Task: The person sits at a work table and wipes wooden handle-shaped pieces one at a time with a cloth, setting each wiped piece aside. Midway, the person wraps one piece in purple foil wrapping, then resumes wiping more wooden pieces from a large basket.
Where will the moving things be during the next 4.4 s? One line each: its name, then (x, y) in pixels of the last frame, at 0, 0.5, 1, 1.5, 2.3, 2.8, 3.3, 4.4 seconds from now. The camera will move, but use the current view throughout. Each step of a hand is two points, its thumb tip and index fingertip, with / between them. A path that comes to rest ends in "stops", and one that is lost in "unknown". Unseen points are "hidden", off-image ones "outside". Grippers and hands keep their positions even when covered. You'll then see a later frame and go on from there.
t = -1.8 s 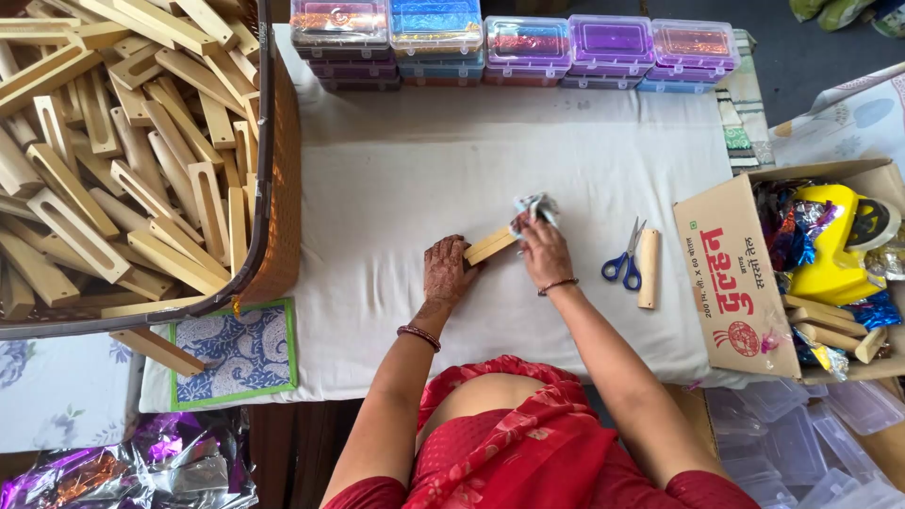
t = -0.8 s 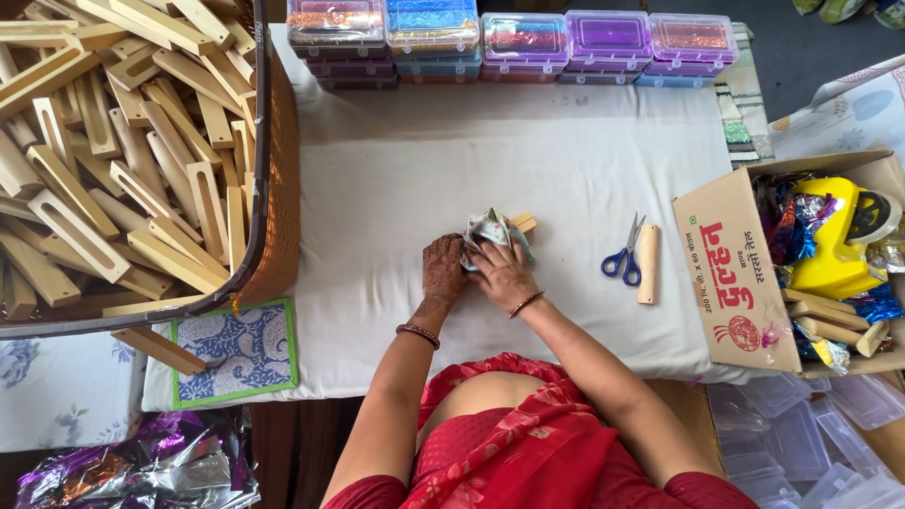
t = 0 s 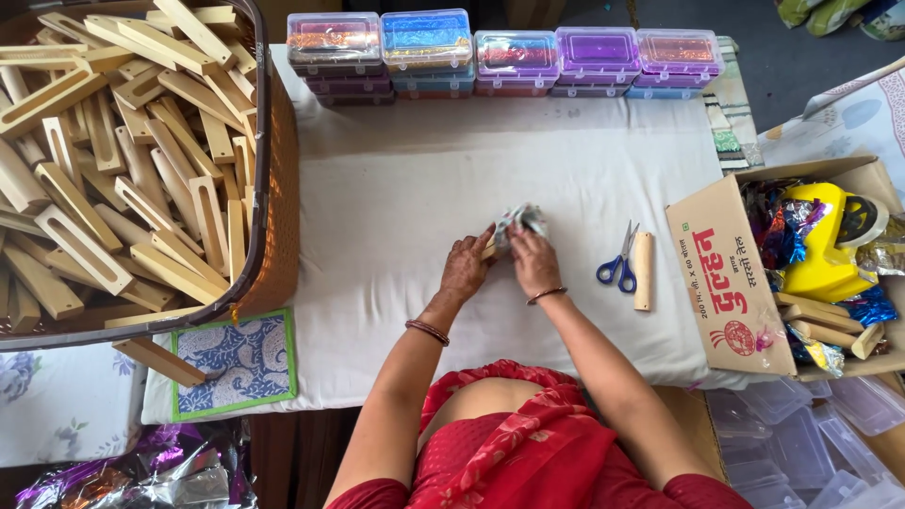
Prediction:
pair of wooden handle pieces: (492, 247) (493, 252) (484, 249) (510, 239) (488, 252) (507, 238) (476, 256) (473, 258)
light blue patterned wiping cloth: (520, 223) (525, 229) (513, 221) (486, 243) (520, 227) (479, 241) (504, 229) (502, 232)
left hand: (494, 260)/(491, 224) (472, 248)/(482, 245) (465, 243)/(477, 244) (465, 243)/(477, 251) (465, 245)/(480, 251) (457, 242)/(471, 250) (464, 244)/(477, 252) (464, 246)/(476, 253)
right hand: (518, 255)/(512, 236) (529, 243)/(523, 227) (512, 254)/(502, 240) (497, 268)/(484, 264) (528, 253)/(515, 237) (470, 281)/(468, 262) (490, 259)/(493, 250) (493, 261)/(491, 236)

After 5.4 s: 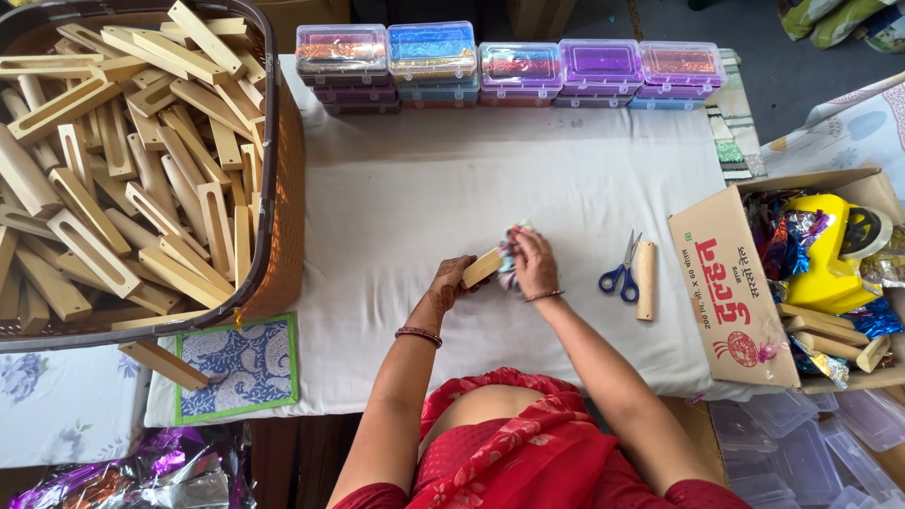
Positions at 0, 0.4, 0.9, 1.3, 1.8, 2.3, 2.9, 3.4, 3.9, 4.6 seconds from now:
pair of wooden handle pieces: (486, 264) (515, 247) (493, 265) (488, 265) (478, 272) (493, 251) (475, 263) (488, 256) stops
light blue patterned wiping cloth: (515, 250) (484, 257) (489, 249) (515, 244) (496, 249) (506, 230) (500, 241) (521, 238) (497, 242) (496, 252)
left hand: (473, 256)/(481, 263) (470, 258)/(479, 266) (468, 255)/(478, 264) (472, 258)/(481, 262) (471, 257)/(479, 262) (493, 268)/(489, 244) (473, 280)/(458, 259) stops
right hand: (518, 251)/(515, 229) (484, 276)/(481, 254) (486, 260)/(482, 254) (517, 261)/(507, 250) (500, 268)/(486, 254) (513, 247)/(499, 231) (501, 262)/(489, 252) (517, 255)/(511, 247) (499, 265)/(491, 255) (501, 268)/(486, 265)

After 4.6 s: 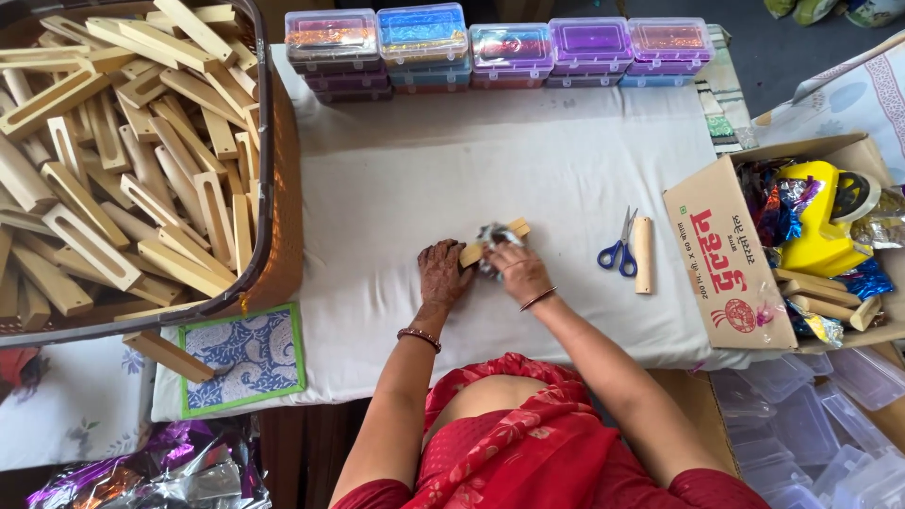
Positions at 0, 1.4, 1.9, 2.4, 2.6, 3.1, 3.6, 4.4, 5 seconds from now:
pair of wooden handle pieces: (489, 243) (493, 242) (483, 246) (508, 231) (490, 241) (506, 239) (529, 238) (504, 229) (510, 256)
light blue patterned wiping cloth: (496, 240) (530, 218) (507, 229) (486, 241) (517, 225) (527, 220) (569, 184) (539, 224) (540, 187)
left hand: (472, 269)/(462, 245) (475, 263)/(455, 247) (475, 263)/(456, 246) (471, 263)/(457, 241) (475, 262)/(459, 241) (496, 236)/(500, 229) (509, 242)/(518, 237) (477, 221)/(465, 220) (508, 225)/(514, 213)
right hand: (503, 256)/(487, 254) (529, 242)/(516, 235) (513, 253)/(494, 241) (486, 265)/(466, 250) (506, 252)/(500, 230) (539, 239)/(531, 225) (571, 192)/(570, 174) (544, 211)/(539, 211) (524, 205)/(537, 174)

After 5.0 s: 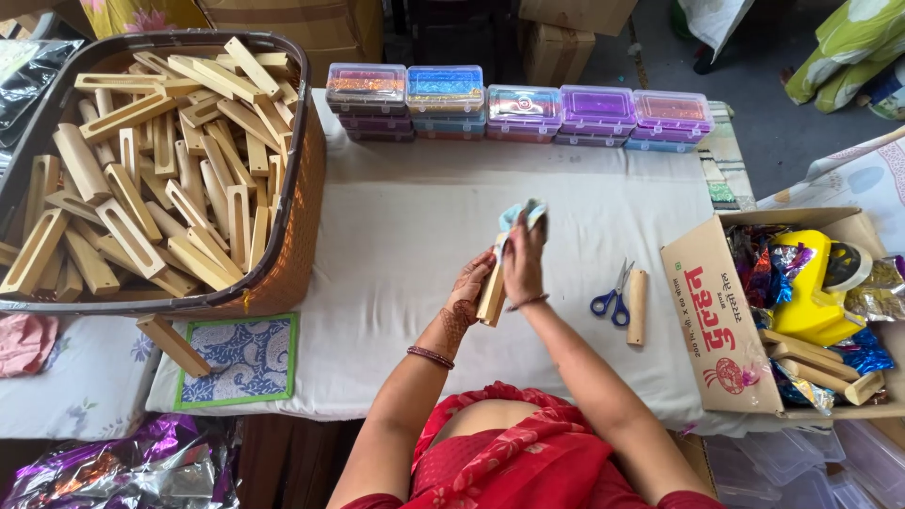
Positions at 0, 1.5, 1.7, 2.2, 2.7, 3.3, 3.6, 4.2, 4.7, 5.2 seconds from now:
pair of wooden handle pieces: (493, 287) (491, 256) (503, 230) (495, 249) (464, 266) (490, 288) (460, 258) (487, 271) (491, 273) (506, 268)
light blue patterned wiping cloth: (520, 222) (540, 209) (486, 255) (534, 256) (484, 268) (520, 225) (483, 287) (515, 237) (523, 246) (490, 262)
left hand: (492, 257)/(500, 247) (474, 251)/(488, 246) (480, 249)/(493, 246) (471, 249)/(459, 236) (450, 244)/(451, 230) (488, 263)/(495, 249) (450, 244)/(441, 226) (480, 292)/(464, 275) (476, 295)/(466, 277) (471, 298)/(462, 274)
right hand: (504, 237)/(518, 210) (548, 236)/(540, 212) (476, 292)/(472, 268) (531, 244)/(532, 238) (488, 282)/(486, 275) (532, 244)/(520, 223) (472, 293)/(474, 267) (504, 262)/(493, 258) (526, 276)/(513, 256) (485, 298)/(474, 269)

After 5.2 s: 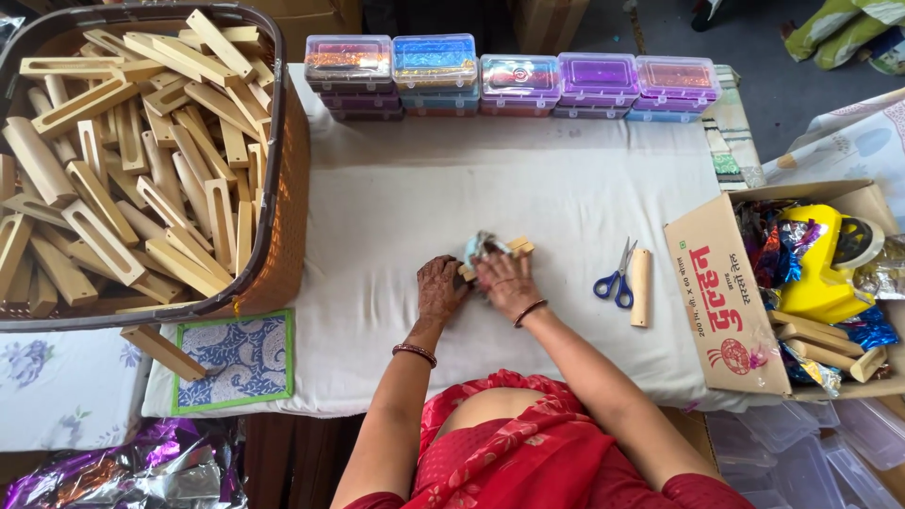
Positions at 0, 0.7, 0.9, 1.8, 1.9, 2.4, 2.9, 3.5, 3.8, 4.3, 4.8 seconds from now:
pair of wooden handle pieces: (503, 254) (508, 251) (489, 260) (511, 248) (502, 243) (505, 265) (471, 237) (463, 253) (456, 245) (497, 261) (502, 270)
light blue patterned wiping cloth: (486, 250) (471, 251) (519, 234) (562, 195) (541, 202) (538, 219) (466, 269) (484, 264) (491, 261) (532, 210) (535, 215)
left hand: (468, 287)/(458, 263) (466, 284)/(456, 262) (471, 282)/(459, 258) (488, 255)/(505, 248) (480, 253)/(497, 244) (493, 259)/(501, 251) (457, 232)/(468, 225) (457, 229)/(442, 217) (444, 228)/(409, 222) (480, 256)/(489, 235) (492, 261)/(504, 252)
right hand: (483, 288)/(470, 259) (474, 290)/(461, 254) (523, 262)/(516, 236) (553, 214)/(569, 183) (531, 231)/(529, 209) (520, 237)/(531, 217) (466, 299)/(462, 266) (487, 263)/(481, 248) (482, 269)/(484, 251) (522, 234)/(540, 205) (521, 239)/(524, 221)

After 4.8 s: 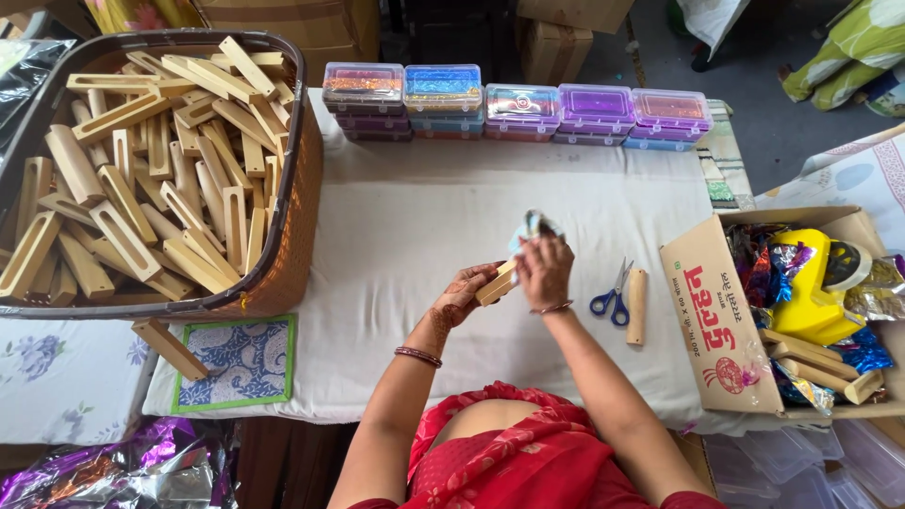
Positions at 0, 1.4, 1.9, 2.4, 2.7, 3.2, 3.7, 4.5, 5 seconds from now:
pair of wooden handle pieces: (499, 283) (473, 283) (512, 274) (491, 279) (511, 275) (489, 280) (482, 281) (486, 281) (513, 274)
light blue patterned wiping cloth: (532, 230) (487, 274) (475, 270) (525, 258) (470, 275) (517, 262) (506, 270) (511, 270) (473, 280)
left hand: (489, 274)/(501, 266) (465, 294)/(459, 266) (464, 295)/(461, 269) (468, 293)/(459, 265) (465, 297)/(459, 276) (469, 293)/(458, 265) (466, 294)/(457, 266) (467, 294)/(458, 266) (464, 298)/(459, 277)
right hand: (518, 253)/(521, 236) (503, 298)/(493, 282) (473, 298)/(464, 273) (522, 269)/(525, 264) (469, 296)/(460, 276) (525, 272)/(521, 255) (511, 288)/(503, 273) (518, 283)/(516, 274) (473, 299)/(472, 289)

